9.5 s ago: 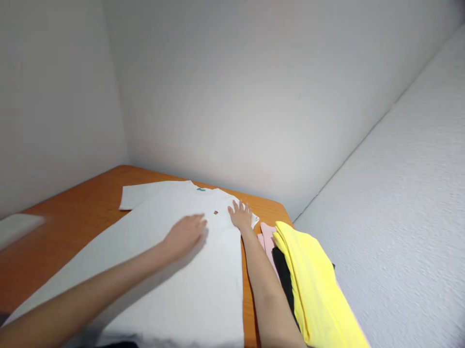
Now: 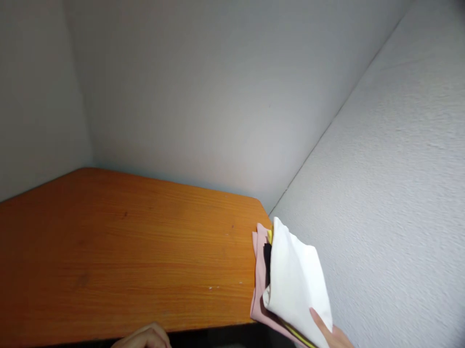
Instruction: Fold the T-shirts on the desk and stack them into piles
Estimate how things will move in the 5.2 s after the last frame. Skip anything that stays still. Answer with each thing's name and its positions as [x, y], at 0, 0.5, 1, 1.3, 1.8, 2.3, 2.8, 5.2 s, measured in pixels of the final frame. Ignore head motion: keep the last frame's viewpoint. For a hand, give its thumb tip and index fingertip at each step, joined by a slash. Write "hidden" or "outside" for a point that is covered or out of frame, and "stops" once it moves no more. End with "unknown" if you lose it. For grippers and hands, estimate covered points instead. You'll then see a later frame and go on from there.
white T-shirt: hidden hidden [272, 183] [168, 164] [128, 191] stops
stack of folded pink, yellow and black shirts: hidden hidden [267, 216] [180, 173] [159, 189] stops
black Chanel logo T-shirt: hidden hidden hidden [193, 163] [164, 175] [170, 167] [235, 252] [257, 232]

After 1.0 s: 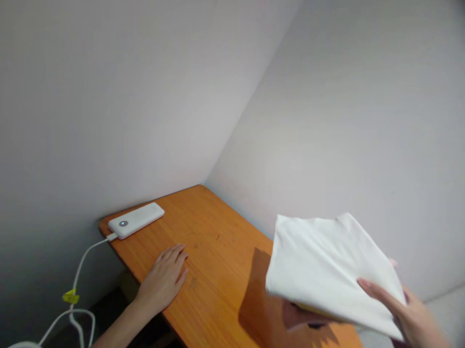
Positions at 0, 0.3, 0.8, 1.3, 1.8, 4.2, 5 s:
white T-shirt: [331, 266] [220, 187] [184, 195] stops
stack of folded pink, yellow and black shirts: [309, 314] [226, 198] [203, 205] stops
black Chanel logo T-shirt: hidden [240, 194] [213, 195] [220, 191] [241, 335] [284, 328] [217, 303]
left hand: [185, 269]/[187, 257] [190, 274]/[193, 261] [190, 288]/[194, 272] [192, 289]/[197, 273] [181, 269]/[183, 257] [221, 153]/[225, 158] [220, 250]/[224, 236]
right hand: [342, 259]/[339, 254] [254, 180]/[251, 182] [215, 208]/[215, 207] [227, 202]/[226, 201] outside/[318, 342] outside [271, 293]/[282, 283]

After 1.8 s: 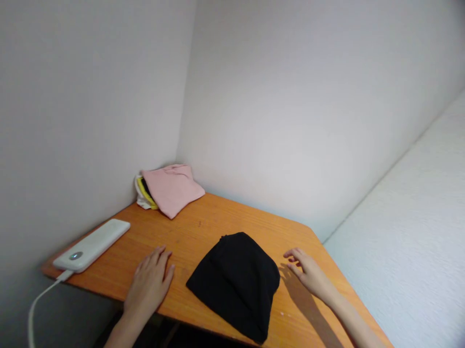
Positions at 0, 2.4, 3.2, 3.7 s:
black Chanel logo T-shirt: [236, 282] [253, 260] [212, 273] [198, 271]
left hand: [171, 264]/[170, 254] [175, 148]/[181, 150] [203, 233]/[204, 221] [239, 320]/[242, 301]
right hand: [289, 263]/[284, 259] [389, 201]/[387, 201] [251, 246]/[258, 235] [275, 228]/[279, 230]

